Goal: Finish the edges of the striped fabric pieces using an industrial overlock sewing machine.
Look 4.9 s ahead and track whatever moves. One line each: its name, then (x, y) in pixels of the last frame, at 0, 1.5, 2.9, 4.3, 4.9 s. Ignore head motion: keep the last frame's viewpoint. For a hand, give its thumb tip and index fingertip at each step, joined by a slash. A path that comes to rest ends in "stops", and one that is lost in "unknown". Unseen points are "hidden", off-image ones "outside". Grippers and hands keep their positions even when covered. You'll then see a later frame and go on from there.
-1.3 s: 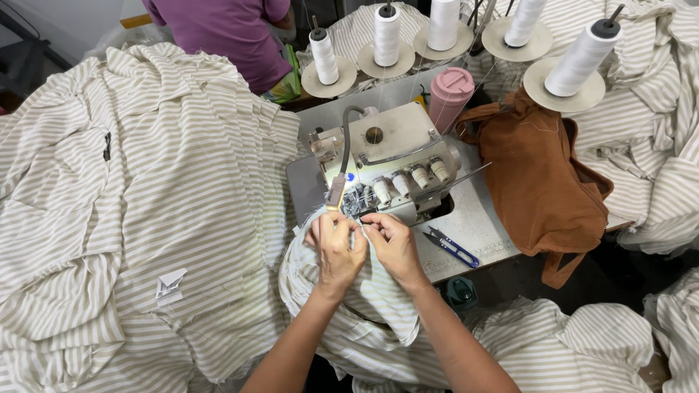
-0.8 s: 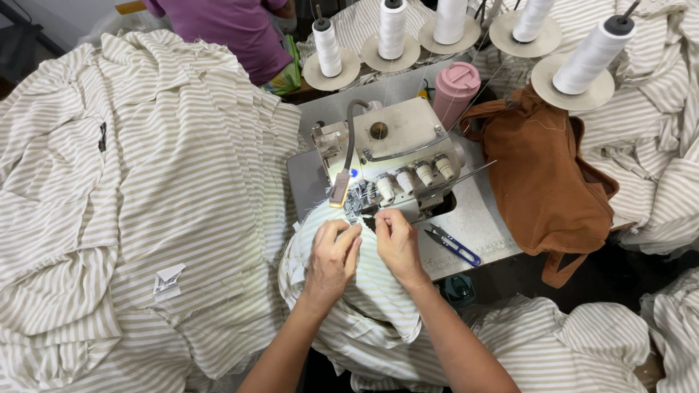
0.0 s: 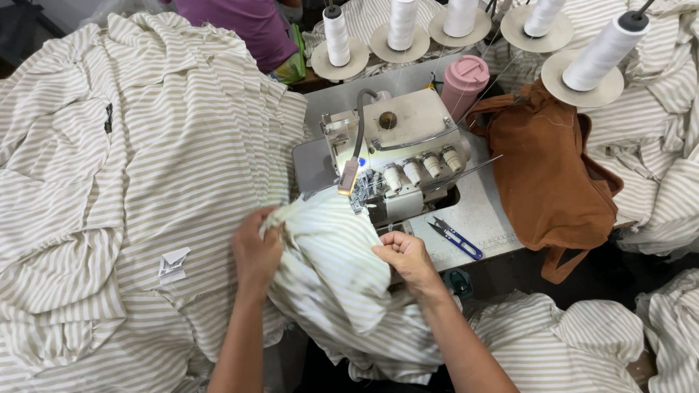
left hand: (276, 225)/(274, 209) (355, 235)/(369, 225) (350, 236)/(365, 227) (351, 236)/(357, 235) (348, 232)/(358, 231)
right hand: (372, 247)/(374, 244) (375, 211)/(374, 210) (382, 215)/(380, 213) (371, 240)/(368, 240) (370, 244)/(368, 246)

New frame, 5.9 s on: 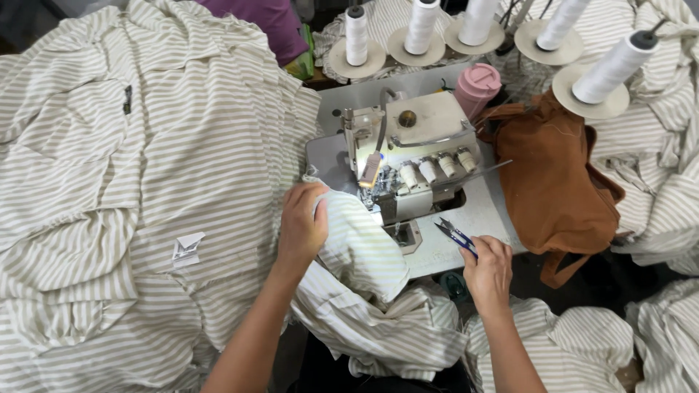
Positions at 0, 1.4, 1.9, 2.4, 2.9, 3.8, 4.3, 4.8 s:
beige and white striped garment: (366, 286) (361, 277) (364, 290) (346, 319) (348, 314) (354, 305) stops
blue thread snips: (459, 238) hidden (453, 228) (446, 252) stops
left hand: (322, 200)/(327, 193) (352, 198)/(352, 198) (315, 219)/(312, 219) (291, 251)/(291, 254) (277, 262)/(271, 272) (290, 264)/(284, 267) (288, 259)/(290, 260) (307, 248)/(308, 255)
right hand: (463, 250)/(471, 239) (371, 207)/(368, 188) (451, 233)/(455, 218) (342, 279)/(340, 276) (377, 249)/(378, 263) (411, 220)/(406, 227) (423, 224)/(424, 224) (332, 342)/(346, 347)

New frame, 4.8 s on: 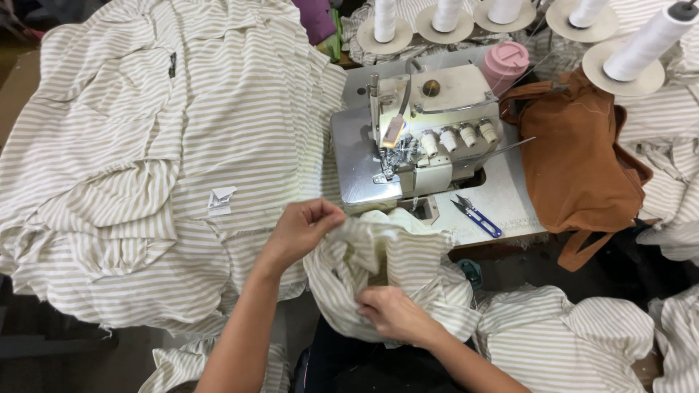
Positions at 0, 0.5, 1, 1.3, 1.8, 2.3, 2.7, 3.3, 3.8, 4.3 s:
beige and white striped garment: (388, 273) (389, 288) (359, 271) (337, 260) (317, 257) (319, 254) (304, 250) (287, 245) (287, 244) (290, 254)
left hand: (344, 216)/(344, 223) (395, 260)/(411, 241) (300, 163)/(299, 157) (216, 125)/(225, 112) (96, 72)/(101, 66) (280, 179)/(274, 168) (230, 145)/(223, 134) (221, 178)/(223, 173) (197, 154)/(206, 145) (176, 182)/(199, 175)
right hand: (360, 310)/(373, 315) (411, 274)/(406, 278) (435, 248)/(431, 245) (335, 354)/(343, 289) (438, 258)/(436, 241) (342, 264)/(335, 260) (325, 279)/(324, 290) (322, 219)/(325, 218) (326, 219)/(328, 214) (325, 224)/(331, 215)

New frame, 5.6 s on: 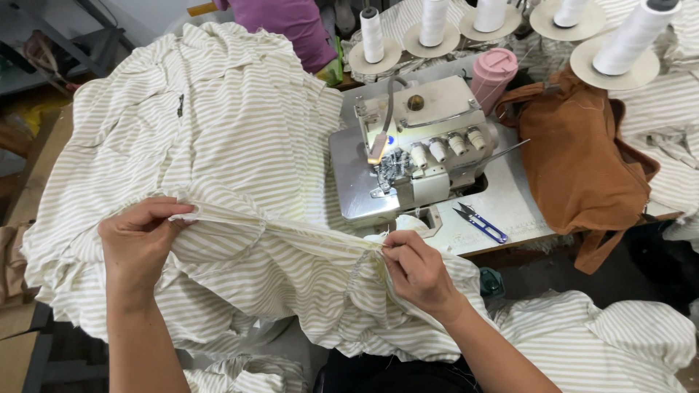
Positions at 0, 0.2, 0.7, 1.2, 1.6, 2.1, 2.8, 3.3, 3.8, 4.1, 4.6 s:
beige and white striped garment: (322, 278) (326, 277) (353, 272) (378, 272) (396, 305) (403, 303) (407, 307) (394, 306) (400, 302) stops
left hand: (188, 215)/(186, 208) (194, 214)/(192, 204) (271, 183)/(268, 173) (344, 177)/(344, 172) (364, 239)/(363, 230) (365, 250)/(364, 245) (368, 256)/(369, 254) (384, 255)/(381, 249) stops
right hand: (385, 251)/(391, 257) (392, 250)/(397, 261) (454, 257)/(457, 258) (499, 243)/(494, 248) (484, 291)/(478, 287) (491, 300)/(486, 306) (494, 309)/(493, 317) (381, 252)/(383, 246) (397, 243)/(396, 245) (401, 245)/(399, 250) (405, 248)/(403, 251)

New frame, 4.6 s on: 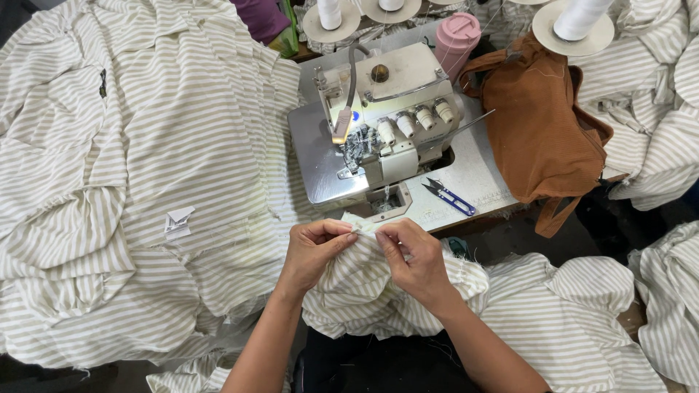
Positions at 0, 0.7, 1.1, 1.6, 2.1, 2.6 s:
beige and white striped garment: (377, 286) (383, 288) (392, 292) (386, 297) stops
blue thread snips: (451, 196) (443, 196) (442, 222) (400, 236) (413, 233) (391, 232)
left hand: (358, 237)/(352, 231) (364, 231)/(360, 221) (379, 228)/(377, 224) (391, 236)/(389, 232) (384, 238)/(384, 233) (383, 241)/(384, 234)
right hand: (378, 232)/(376, 235) (445, 207)/(452, 200) (444, 231)/(439, 225) (392, 239)/(394, 249) (410, 236)/(413, 253) (392, 233)/(394, 245)

